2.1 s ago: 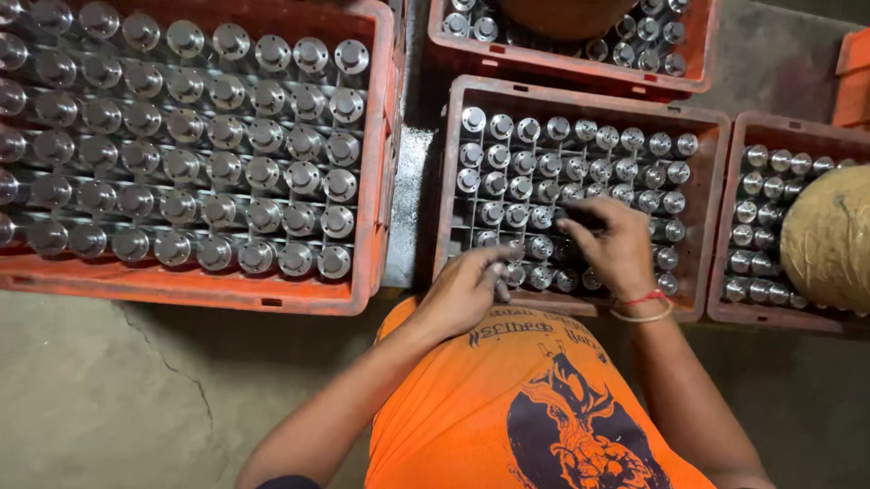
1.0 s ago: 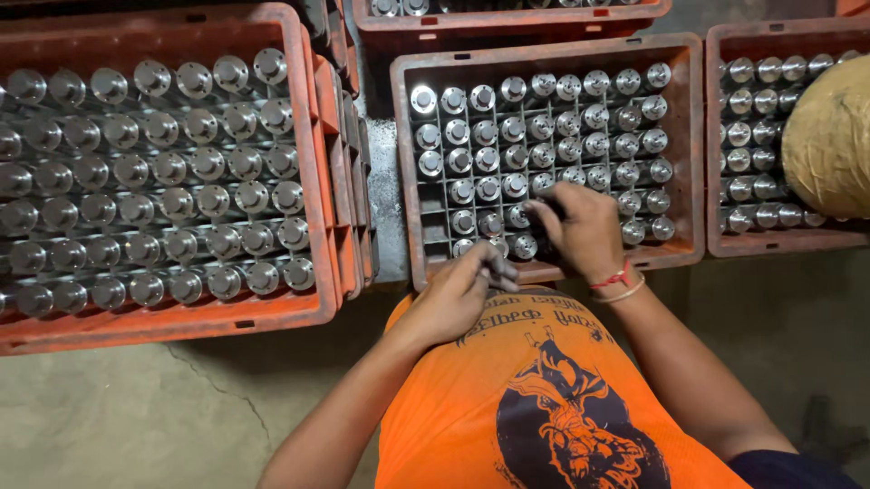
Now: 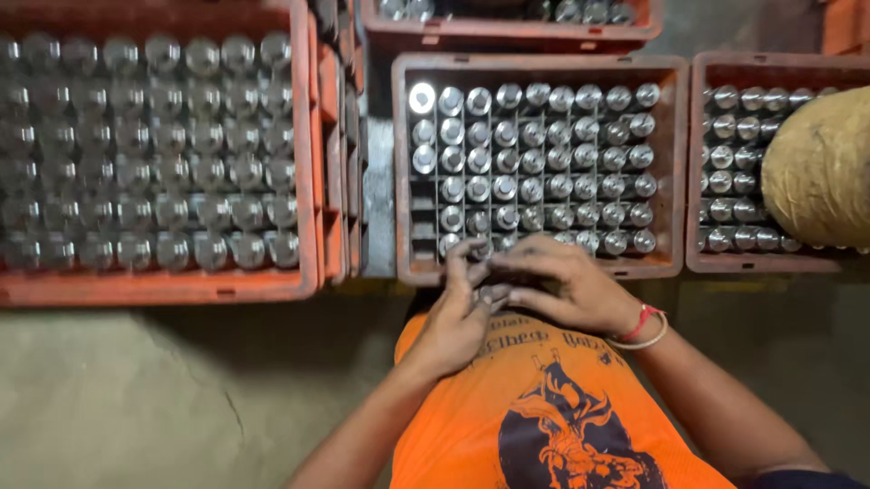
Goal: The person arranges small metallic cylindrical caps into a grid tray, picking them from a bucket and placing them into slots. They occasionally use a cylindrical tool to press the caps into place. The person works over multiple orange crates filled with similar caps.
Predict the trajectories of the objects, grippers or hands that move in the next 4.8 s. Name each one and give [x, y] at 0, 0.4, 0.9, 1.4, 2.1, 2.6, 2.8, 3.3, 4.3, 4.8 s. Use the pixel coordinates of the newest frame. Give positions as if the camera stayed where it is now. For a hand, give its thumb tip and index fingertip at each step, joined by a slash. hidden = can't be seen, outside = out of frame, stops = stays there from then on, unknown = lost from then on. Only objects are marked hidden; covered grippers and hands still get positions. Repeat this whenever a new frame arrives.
small metal cap: hidden hidden [514, 350] [552, 291] [546, 88] [546, 74] hidden hidden hidden hidden
left hand: [490, 295]/[482, 242] [512, 324]/[497, 268] [516, 351]/[515, 338] [559, 300]/[563, 278] [535, 136]/[517, 108] outside outside outside outside outside
right hand: [513, 299]/[493, 263] [539, 319]/[531, 303] [540, 265]/[539, 260] [562, 292]/[555, 289] [554, 116]/[551, 105] [545, 103]/[546, 93] [552, 95]/[555, 78] [561, 104]/[557, 61] [551, 100]/[550, 83] [546, 88]/[549, 79]

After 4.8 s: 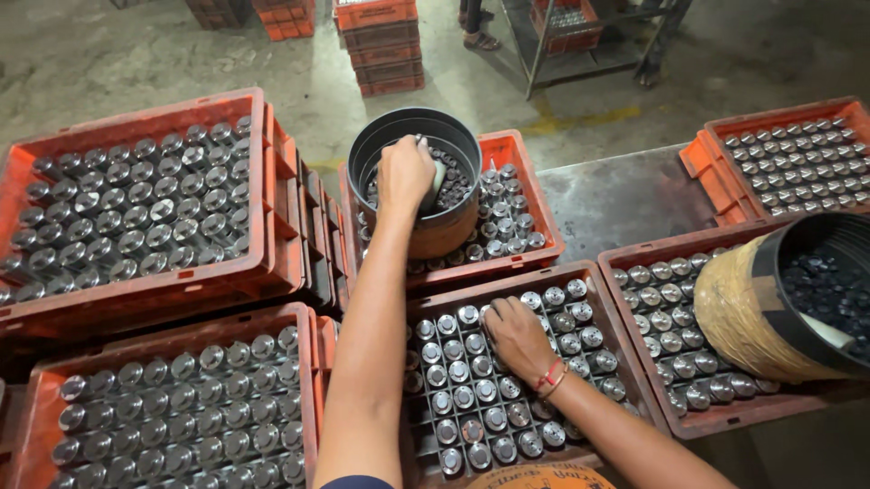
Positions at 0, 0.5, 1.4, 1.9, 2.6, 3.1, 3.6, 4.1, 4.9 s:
handful of small metal caps: [416, 144] [406, 229] hidden hidden outside [525, 482] [517, 468] [516, 479] [502, 485]
left hand: [422, 140]/[417, 150] [412, 218]/[423, 241] outside [547, 483]/[537, 487] outside outside [534, 464]/[538, 465] [546, 478]/[550, 484] [529, 476]/[520, 476]
right hand: [491, 325]/[492, 318] [498, 353]/[497, 323] [508, 358]/[513, 354] [524, 374]/[516, 358] [526, 383]/[527, 373] [526, 386]/[511, 376] [530, 390]/[518, 372] [532, 434]/[526, 420] outside/[529, 486]

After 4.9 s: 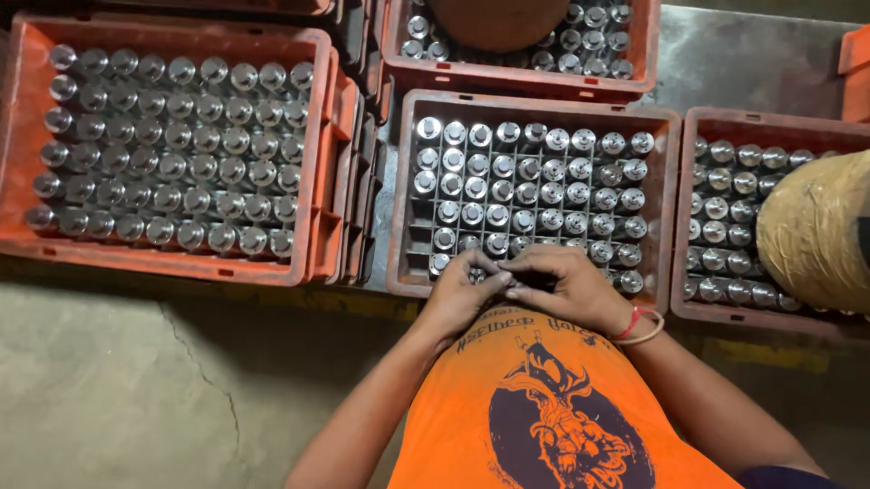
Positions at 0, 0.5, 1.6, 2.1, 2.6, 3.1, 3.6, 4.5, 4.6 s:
handful of small metal caps: [478, 276] [477, 296] [480, 266] [476, 275] [480, 270] [497, 271] [508, 268] hidden hidden
left hand: [507, 276]/[499, 275] [479, 279]/[495, 286] [492, 265]/[490, 262] [479, 264]/[491, 266] [483, 257]/[484, 255] [497, 285]/[500, 248] [504, 280]/[505, 239] [498, 293]/[493, 281] [497, 285]/[496, 273]
right hand: [515, 298]/[507, 274] [523, 251]/[528, 242] [502, 268]/[498, 265] [516, 287]/[509, 267] [512, 276]/[509, 269] [508, 273]/[505, 278] [534, 262]/[537, 250] [539, 270]/[564, 263] [544, 272]/[576, 261]

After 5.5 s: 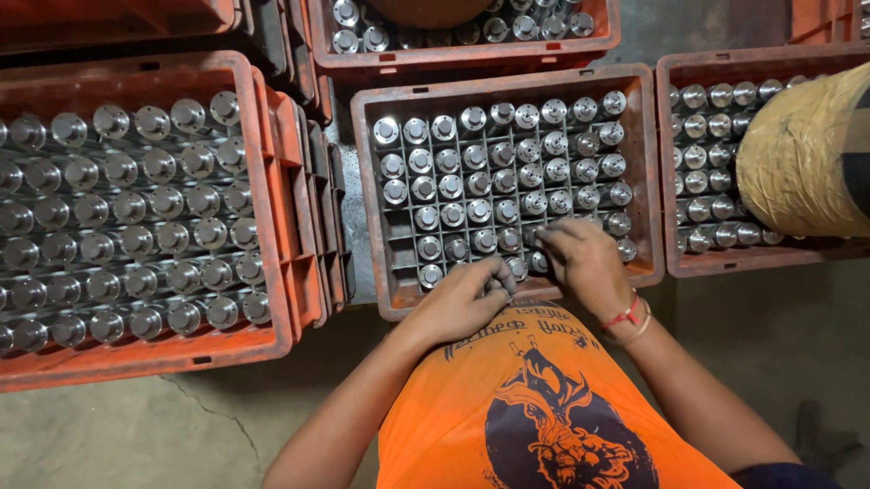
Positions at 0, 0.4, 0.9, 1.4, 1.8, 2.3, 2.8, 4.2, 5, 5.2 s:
handful of small metal caps: [495, 285] [487, 274] [483, 273] [485, 275] [492, 264] [487, 269] [466, 277] [477, 260] [522, 294] [512, 287]
small metal cap: hidden hidden hidden hidden [500, 267] [530, 175] hidden hidden hidden hidden
left hand: [504, 293]/[505, 288] [510, 283]/[495, 277] [502, 269]/[496, 276] [494, 263]/[502, 271] [493, 259]/[495, 226] [499, 268]/[495, 269] [468, 262]/[475, 258] [492, 257]/[493, 251] [524, 290]/[532, 283] [514, 277]/[522, 275]
right hand: [548, 248]/[543, 234] [536, 239]/[545, 232] [531, 233]/[528, 225] [547, 238]/[537, 211] [503, 282]/[501, 257] [534, 174]/[542, 167] [522, 217]/[522, 194] [551, 176]/[536, 154] [552, 113]/[557, 106] [547, 131]/[544, 123]

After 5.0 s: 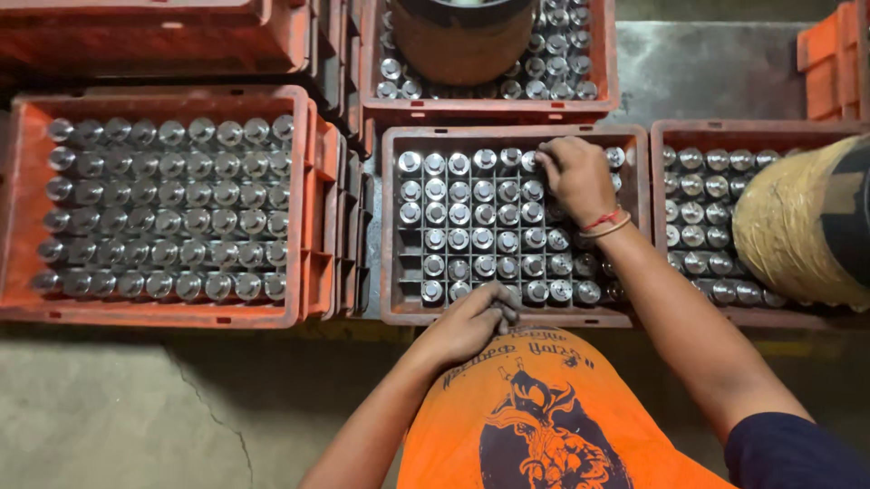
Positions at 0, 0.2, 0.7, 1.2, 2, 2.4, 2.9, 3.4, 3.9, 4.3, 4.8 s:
handful of small metal caps: [500, 314] [491, 305] [485, 272] [494, 287] [496, 278] [498, 299] [498, 286] [503, 279] [497, 290] [497, 290] [506, 289]
small metal cap: hidden hidden [494, 266] [556, 158] stops
small metal cap: hidden hidden hidden hidden [513, 267] [554, 186] stops
small metal cap: hidden hidden hidden hidden hidden hidden hidden [516, 271] [553, 211] stops
left hand: [502, 310]/[512, 306] [493, 296]/[502, 296] [500, 269]/[499, 268] [509, 279]/[509, 290] [513, 283]/[500, 276] [498, 300]/[511, 295] [507, 283]/[515, 283] [508, 287]/[508, 279] [498, 289]/[511, 285] [498, 270]/[508, 274] [518, 289]/[515, 305]
right hand: [539, 155]/[544, 150] [536, 171]/[534, 164] [509, 267]/[509, 264] [561, 157]/[567, 156] [521, 271]/[515, 274] [550, 190]/[560, 187] [572, 209]/[561, 180] [520, 262]/[523, 258] [552, 204]/[566, 203] [568, 229]/[559, 207] [525, 293]/[521, 280]

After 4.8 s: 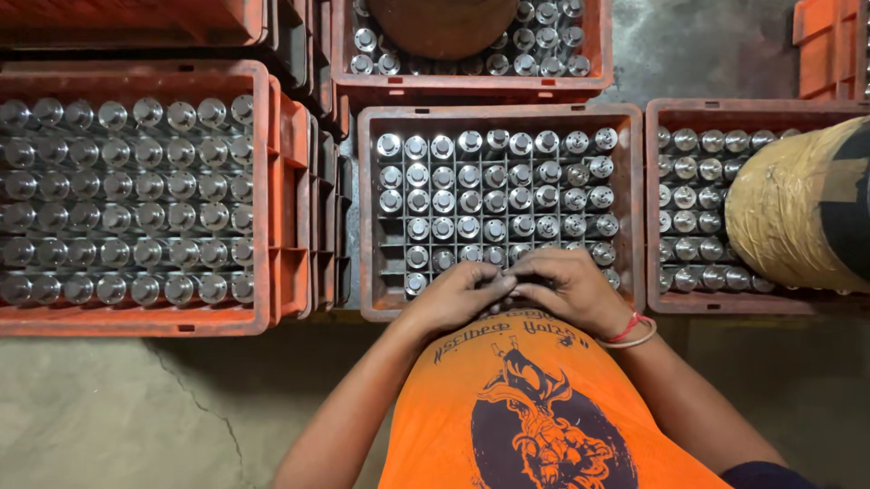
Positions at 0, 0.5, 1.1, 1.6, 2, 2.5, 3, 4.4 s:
handful of small metal caps: [495, 283] [480, 292] [475, 284] [476, 298] [469, 296] [471, 284] [476, 292] [470, 293]
small metal cap: [510, 277] [551, 229] [538, 228] stops
small metal cap: hidden hidden [483, 281] [558, 246] [536, 257] stops
left hand: [508, 283]/[505, 299] [483, 296]/[496, 288] [487, 293]/[484, 282] [473, 298]/[494, 296] [475, 293]/[490, 290] [490, 292]/[489, 285] [479, 289]/[498, 286] [465, 295]/[484, 290]
right hand: [516, 289]/[511, 275] [563, 254]/[553, 224] [487, 312]/[472, 265] [554, 245]/[563, 231] [545, 282]/[533, 256] [505, 293]/[504, 290] [548, 281]/[556, 278] [574, 280]/[580, 274]

